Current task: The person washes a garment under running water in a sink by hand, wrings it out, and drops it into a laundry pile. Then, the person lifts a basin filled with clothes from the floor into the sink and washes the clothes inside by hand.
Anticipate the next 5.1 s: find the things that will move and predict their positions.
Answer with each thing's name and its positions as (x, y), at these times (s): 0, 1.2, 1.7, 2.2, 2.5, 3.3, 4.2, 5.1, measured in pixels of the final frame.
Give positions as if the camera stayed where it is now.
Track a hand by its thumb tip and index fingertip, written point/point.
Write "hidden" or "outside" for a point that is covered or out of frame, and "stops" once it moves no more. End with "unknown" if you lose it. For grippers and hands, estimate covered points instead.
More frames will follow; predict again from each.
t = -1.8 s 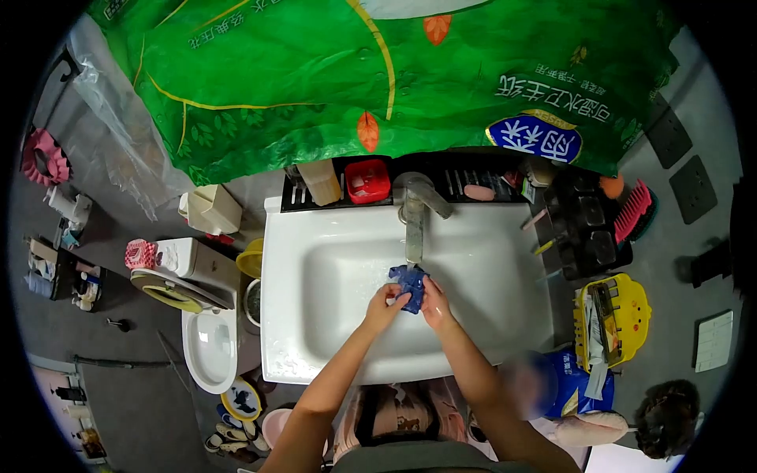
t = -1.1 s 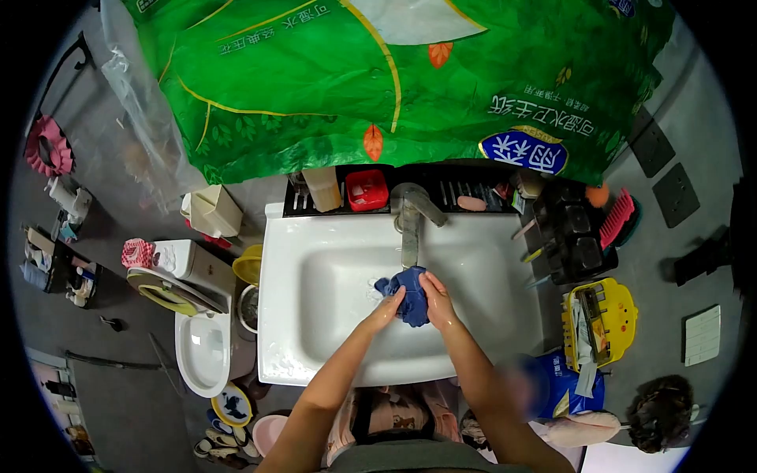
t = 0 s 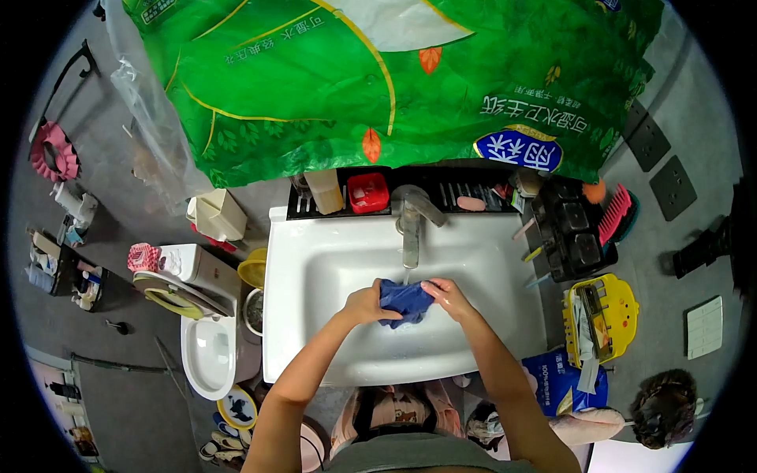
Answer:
blue garment: (405, 302) (391, 295) (405, 289) (414, 293) (421, 294) (403, 304) (403, 290) (406, 298)
left hand: (397, 307)/(384, 286) (414, 280)/(411, 288) (379, 259)/(392, 277) (383, 296)/(385, 295) (389, 274)/(410, 279) (385, 288)/(392, 294) (397, 293)/(398, 279) (398, 287)/(401, 291)
right hand: (421, 287)/(418, 291) (411, 274)/(402, 278) (421, 282)/(421, 275) (407, 275)/(401, 280) (423, 273)/(414, 280) (412, 289)/(406, 291) (415, 277)/(407, 273) (405, 282)/(408, 283)

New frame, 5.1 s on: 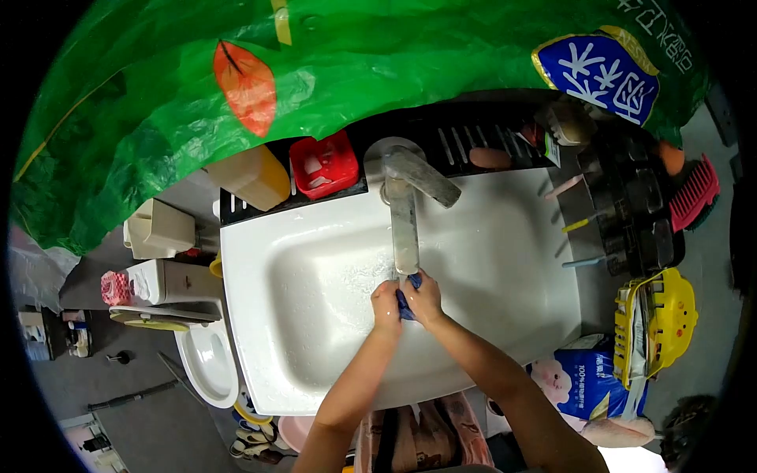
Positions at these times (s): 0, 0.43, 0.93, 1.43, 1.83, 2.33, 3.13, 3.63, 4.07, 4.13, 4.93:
blue garment: (407, 298) (402, 313) (409, 293) (406, 312) (412, 313) (401, 303) (407, 306) (406, 307) (406, 297) (404, 297) (400, 294)
left hand: (394, 283)/(399, 289) (352, 270)/(368, 271) (379, 295)/(375, 275) (390, 277)/(386, 284) (395, 288)/(410, 286) (346, 296)/(359, 298) (438, 316)/(425, 317) (391, 285)/(398, 275) (425, 307)/(410, 318) (418, 303)/(405, 316) (359, 273)/(363, 279)
right hand: (403, 277)/(408, 274) (412, 286)/(399, 300) (446, 274)/(422, 276) (408, 282)/(401, 288) (432, 281)/(418, 279) (436, 290)/(419, 284) (411, 275)/(393, 284) (416, 289)/(404, 285) (418, 264)/(396, 280) (413, 267)/(397, 278) (429, 279)/(429, 276)

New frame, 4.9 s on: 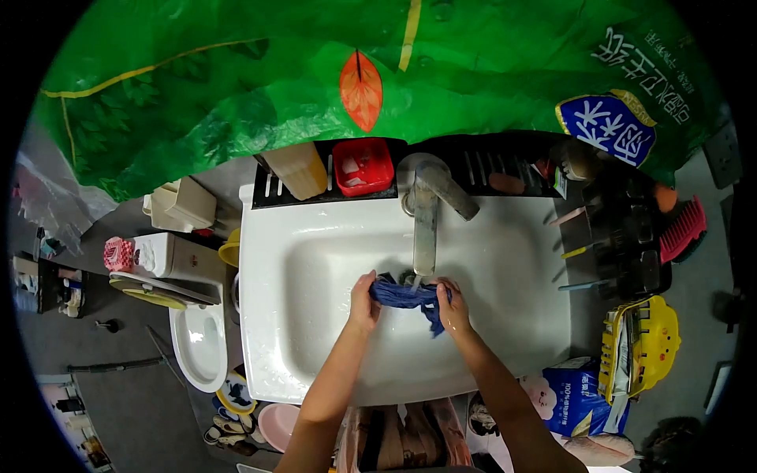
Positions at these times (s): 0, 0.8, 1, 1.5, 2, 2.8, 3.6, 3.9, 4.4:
blue garment: (409, 297) (417, 314) (408, 315) (421, 318) (426, 312) (420, 301) (408, 299) (419, 304) (411, 318)
left hand: (374, 272)/(377, 278) (421, 295)/(410, 310) (397, 274)/(396, 285) (389, 279)/(386, 289) (417, 300)/(423, 304) (384, 269)/(400, 271) (363, 279)/(383, 274) (372, 284)/(383, 277) (370, 291)/(384, 290)
right hand: (438, 286)/(437, 284) (413, 274)/(402, 282) (419, 278)/(403, 287) (439, 301)/(432, 290) (435, 289)/(439, 262) (451, 275)/(452, 256) (456, 281)/(462, 298) (475, 272)/(469, 278) (440, 319)/(440, 285)

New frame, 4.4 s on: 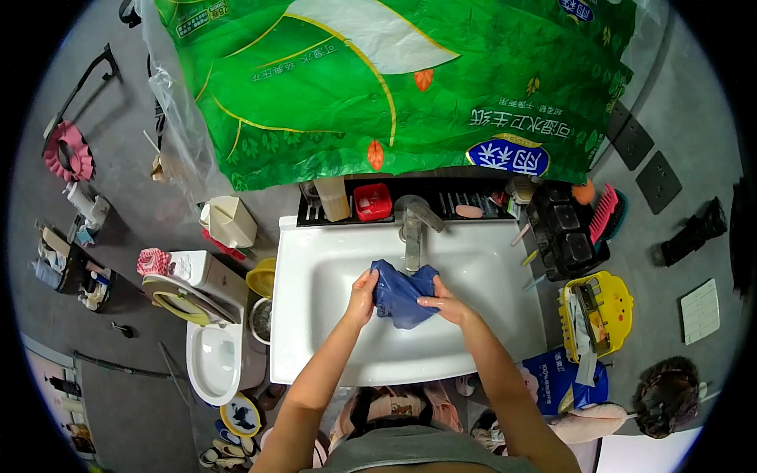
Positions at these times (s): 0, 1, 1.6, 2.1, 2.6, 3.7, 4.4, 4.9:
blue garment: (403, 294) (392, 293) (408, 295) (407, 303) (424, 299) (414, 297) (410, 309) (410, 303)
left hand: (376, 271)/(385, 273) (364, 262)/(372, 264) (383, 278)/(386, 285) (372, 300)/(369, 306) (399, 280)/(412, 285) (419, 297)/(409, 300) (403, 296)/(411, 298) (385, 285)/(395, 289)
right hand: (423, 294)/(423, 277) (413, 295)/(410, 296) (429, 278)/(436, 272) (413, 283)/(399, 292) (439, 281)/(434, 291) (423, 280)/(405, 289) (402, 292)/(410, 288) (419, 301)/(416, 294)

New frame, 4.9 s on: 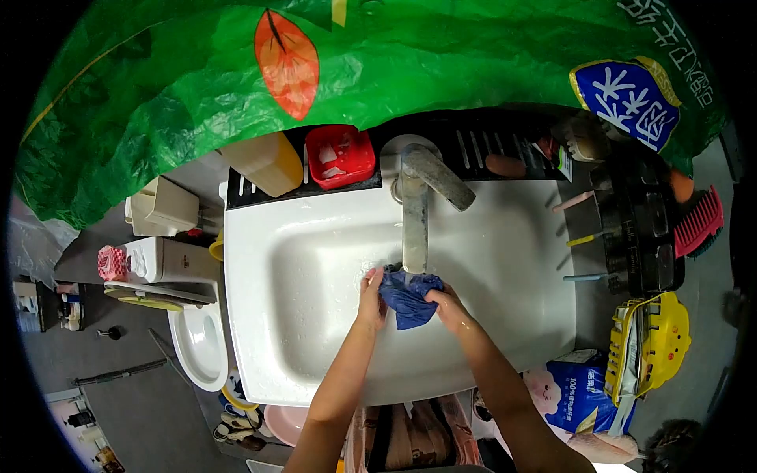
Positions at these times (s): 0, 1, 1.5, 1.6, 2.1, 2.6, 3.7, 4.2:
left hand: (374, 268)/(389, 270) (424, 297)/(415, 304) (394, 287)/(398, 280) (396, 290)/(393, 278) (398, 273)/(394, 276) (366, 279)/(373, 272) (379, 343)/(392, 338) (369, 283)/(380, 284)
right hand: (423, 297)/(419, 282) (418, 275)/(407, 276) (419, 292)/(414, 286) (427, 287)/(424, 282) (412, 284)/(404, 286) (455, 280)/(450, 271) (453, 256)/(446, 255) (420, 279)/(396, 285)

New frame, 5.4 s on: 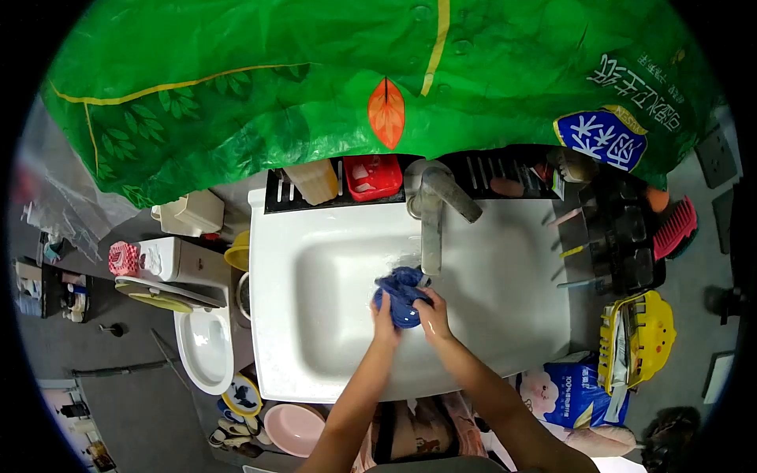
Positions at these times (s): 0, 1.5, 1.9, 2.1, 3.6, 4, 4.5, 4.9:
blue garment: (402, 297) (412, 308) (404, 337) (408, 330) (384, 343) (386, 322) (396, 321) (422, 363)
left hand: (382, 292)/(391, 289) (385, 292)/(394, 290) (399, 306)/(423, 314) (415, 339)/(424, 321) (365, 362)/(404, 345) (401, 328)/(394, 332) (403, 335)/(415, 335) (408, 378)/(434, 374)
right hand: (416, 301)/(413, 290) (415, 320)/(427, 290) (419, 322)/(403, 318) (423, 311)/(417, 302) (379, 298)/(382, 308) (364, 295)/(368, 296) (408, 270)/(377, 277) (434, 323)/(428, 326)

